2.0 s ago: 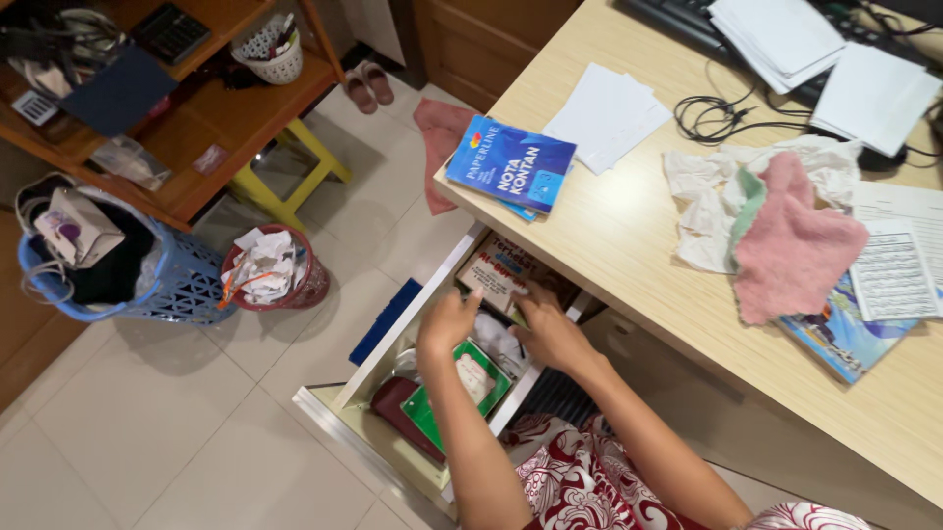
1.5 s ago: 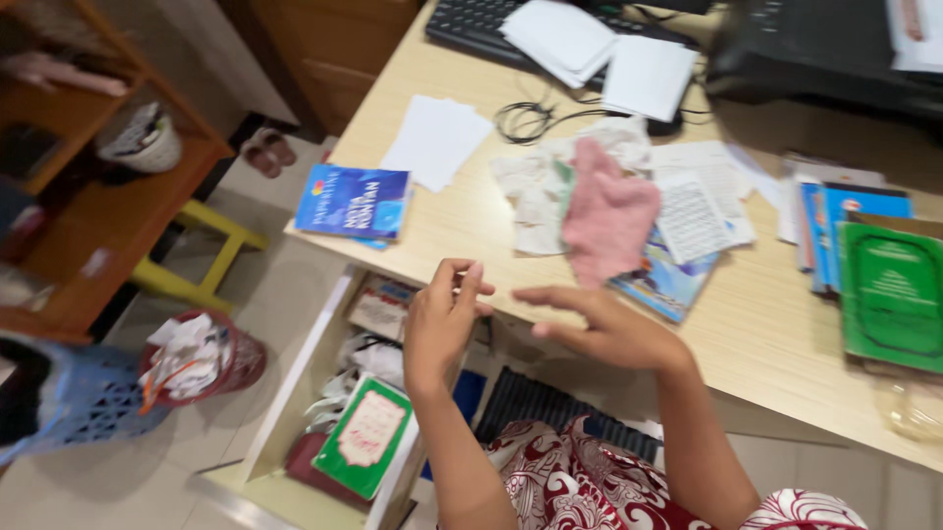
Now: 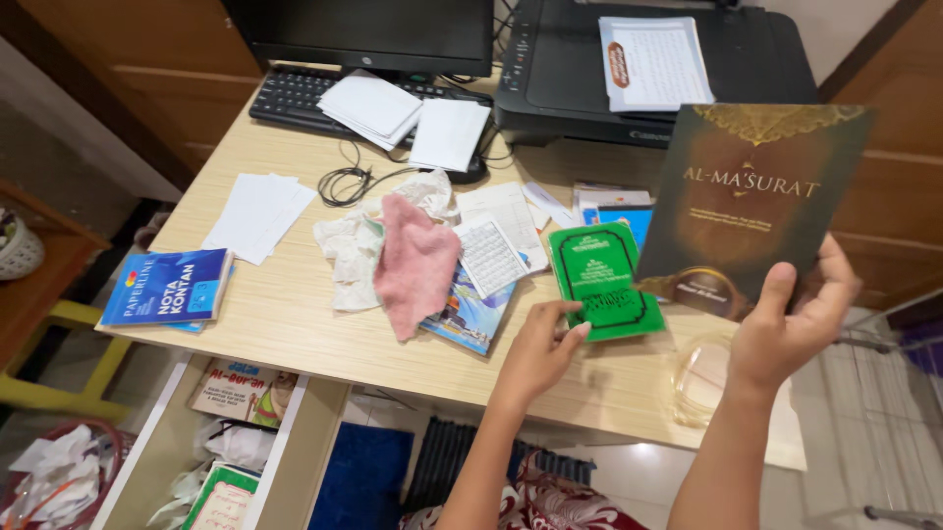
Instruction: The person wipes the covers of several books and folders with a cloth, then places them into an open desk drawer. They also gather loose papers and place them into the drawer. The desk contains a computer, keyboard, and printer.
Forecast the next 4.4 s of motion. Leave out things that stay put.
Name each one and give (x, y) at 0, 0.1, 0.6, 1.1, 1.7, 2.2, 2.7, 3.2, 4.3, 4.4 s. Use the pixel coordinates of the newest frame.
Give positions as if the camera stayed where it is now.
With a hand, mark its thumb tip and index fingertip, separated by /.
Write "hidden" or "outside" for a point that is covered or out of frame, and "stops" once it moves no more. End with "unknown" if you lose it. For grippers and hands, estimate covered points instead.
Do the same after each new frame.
dark brown Al-Ma'surat booklet: (751, 206) (690, 207) (289, 249) (219, 282) (323, 279) (309, 293) (345, 273) (372, 280) (45, 429) (33, 462)
pink cloth with green underside: (415, 262) (415, 262) (429, 249) (450, 223) (418, 202) (390, 212) (467, 187) hidden (412, 221) (412, 221)
crumpled white tissues: (354, 253) (354, 253) (354, 253) (399, 242) (384, 257) (366, 262) (478, 196) hidden (378, 267) (378, 267)
left hand: (588, 325)/(577, 304) (571, 317)/(564, 310) (330, 295)/(358, 302) (258, 318)/(271, 302) (311, 309)/(350, 291) (294, 300)/(330, 290) (352, 301)/(352, 310) (339, 297)/(354, 313) (97, 441)/(80, 433) (104, 463)/(85, 456)
right hand: (781, 264)/(813, 241) (732, 262)/(758, 233) (418, 273)/(417, 248) (431, 230)/(436, 229) (379, 253)/(376, 231) (364, 247)/(356, 234) (456, 227)/(437, 218) (443, 261)/(414, 253) (204, 351)/(222, 327) (195, 357)/(199, 363)

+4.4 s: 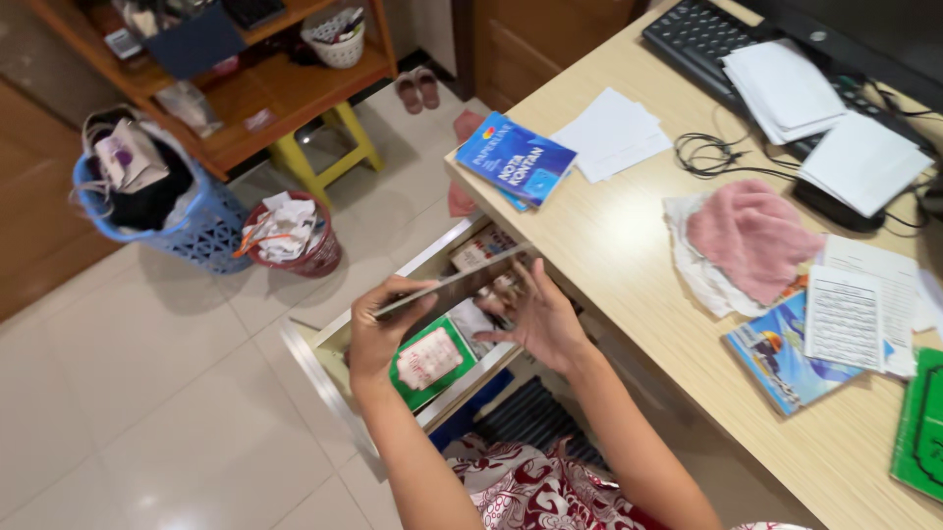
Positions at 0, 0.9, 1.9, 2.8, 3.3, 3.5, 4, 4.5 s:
dark brown Al-Ma'surat booklet: (449, 287) (503, 272) (456, 279) (476, 279) (506, 265) (503, 268) (494, 266) (496, 262)
green book with pale pink center label: (429, 361) (429, 361) (429, 361) (429, 361) (433, 361) (433, 362) (438, 366) (424, 331)
left hand: (434, 300)/(428, 287) (475, 308)/(479, 270) (405, 272)/(402, 265) (425, 280)/(417, 271) (455, 316)/(448, 298) (443, 341)/(431, 314) (446, 357)/(436, 338) (443, 308)/(433, 306)
right hand: (541, 262)/(506, 256) (496, 314)/(527, 284) (471, 310)/(515, 279) (414, 325)/(424, 287) (488, 314)/(493, 262) (481, 310)/(499, 255) (474, 298)/(484, 253) (437, 323)/(451, 286)

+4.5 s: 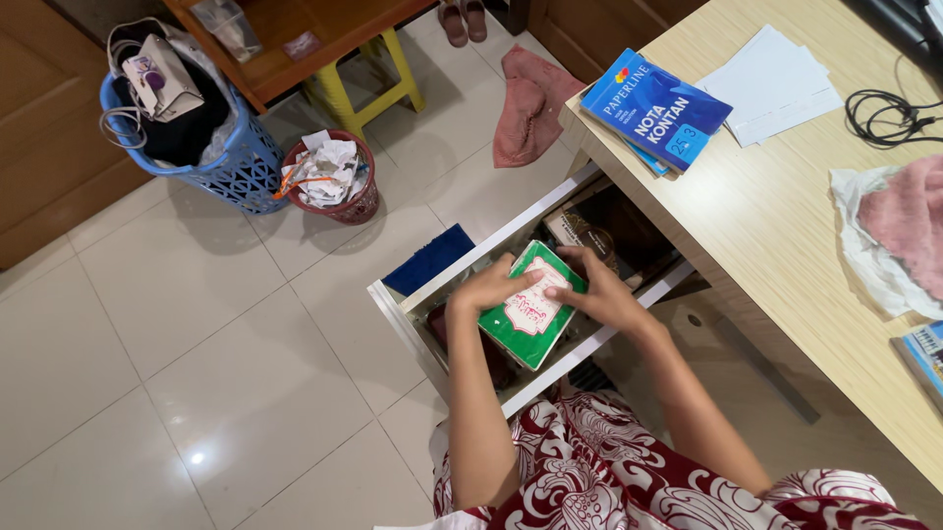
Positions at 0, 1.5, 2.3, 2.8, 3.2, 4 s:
left hand: (540, 275)/(517, 270) (641, 202)/(597, 185) (644, 222)/(600, 203) (648, 212)/(604, 197) (654, 223)/(625, 194) (935, 367)/(853, 365)
right hand: (548, 295)/(557, 252) (626, 275)/(656, 256) (633, 283)/(640, 266) (638, 284)/(631, 262) (645, 285)/(638, 265) outside

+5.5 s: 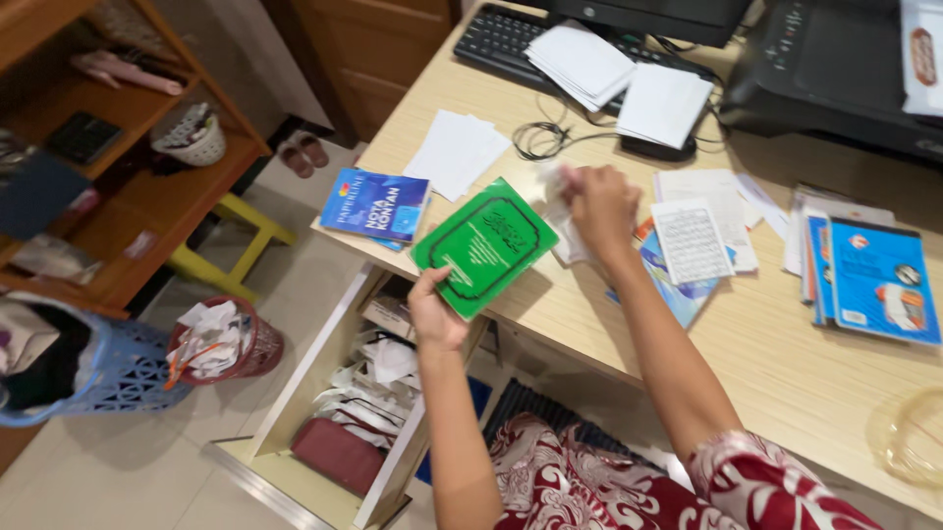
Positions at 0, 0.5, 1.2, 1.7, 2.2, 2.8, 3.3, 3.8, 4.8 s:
green booklet with black ornate border: (485, 247) (490, 265) (488, 240) (350, 283) (374, 322) (407, 269) hidden hidden hidden
pink cloth with green underside: (572, 191) (532, 201) (549, 291) (574, 196) (581, 206) stops
crumpled white tissues: (560, 213) (520, 227) (567, 268) (526, 215) (528, 228) stops
left hand: (441, 262)/(437, 222) (441, 260)/(460, 225) (428, 266)/(426, 249) (311, 315)/(297, 312) (342, 344)/(333, 331) (429, 288)/(412, 276) (436, 282)/(402, 261) (452, 269)/(423, 252) (673, 308)/(624, 254)
right hand: (576, 192)/(574, 168) (528, 222)/(529, 179) (526, 268)/(521, 244) (538, 200)/(565, 157) (386, 350)/(388, 340) (433, 324)/(445, 288) (453, 311)/(455, 290) (448, 292)/(447, 277) (699, 285)/(755, 247)

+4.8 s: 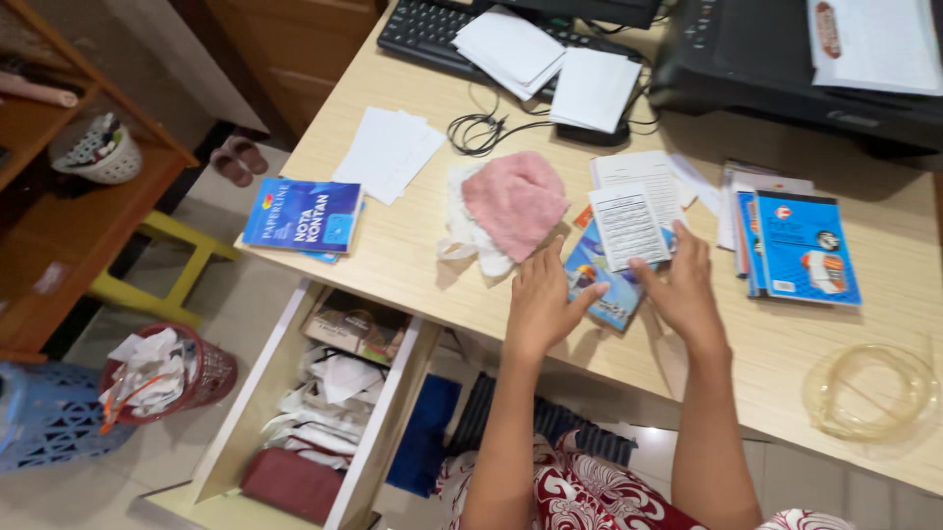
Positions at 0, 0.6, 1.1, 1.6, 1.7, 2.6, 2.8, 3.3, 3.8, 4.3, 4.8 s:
blue booklet with mosque picture: (604, 280) (596, 295) (542, 268) (448, 256) (451, 256) (483, 253) (440, 257) (364, 313) (344, 324) (364, 311) (365, 328)
small white booklet with Arabic text: (628, 225) (612, 223) (663, 209) stops
pink cloth with green underside: (516, 200) (516, 200) (516, 200) (536, 176) (544, 162) (547, 240) (547, 254) (602, 195) stops
crumpled white tissues: (464, 231) (464, 231) (464, 231) (508, 214) (499, 180) (443, 164) (483, 211) (442, 242) (479, 214) (491, 198) (491, 198)
left hand: (607, 287)/(556, 239) (593, 272)/(575, 241) (521, 259)/(504, 233) (384, 248)/(422, 221) (386, 249)/(422, 220) (412, 247)/(408, 220) (370, 259)/(368, 233) (302, 298)/(316, 285) (291, 311)/(307, 301) (336, 311)/(329, 311) (335, 325)/(329, 322)
right hand: (632, 261)/(678, 219) (633, 257)/(648, 239) (666, 229)/(707, 200) (557, 169)/(565, 156) (564, 170)/(580, 166) (531, 256)/(494, 255) (565, 244)/(541, 233) (490, 241)/(498, 196) (435, 216)/(426, 204) (390, 332)/(359, 340) (373, 270)/(378, 251)

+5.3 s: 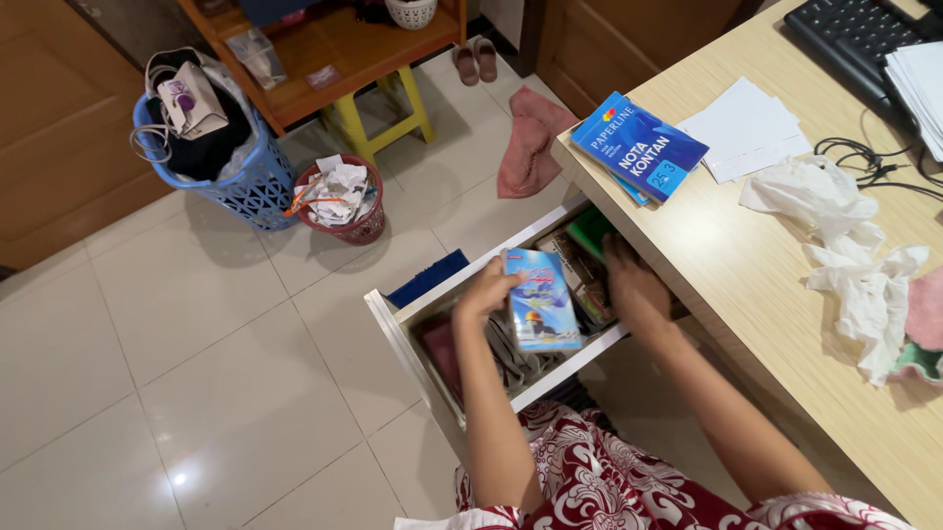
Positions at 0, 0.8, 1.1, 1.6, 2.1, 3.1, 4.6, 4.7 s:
blue booklet with mosque picture: (539, 299) (577, 254) (595, 255) (629, 289) stops
small white booklet with Arabic text: outside outside outside outside outside (892, 324) (823, 282) (809, 273)
pink cloth with green underside: (925, 317) (925, 317) (925, 317) (925, 317) (925, 317) (925, 317) (813, 339) (804, 339)
left hand: (526, 275)/(521, 257) (574, 263)/(549, 253) (586, 267)/(547, 240) (624, 246)/(606, 259) outside outside (874, 299)/(844, 285) (851, 288)/(826, 275)
right hand: (619, 281)/(610, 237) (594, 302)/(608, 268) (587, 326)/(592, 284) (746, 386)/(721, 346) outside outside (855, 371)/(854, 340) (869, 364)/(875, 337)

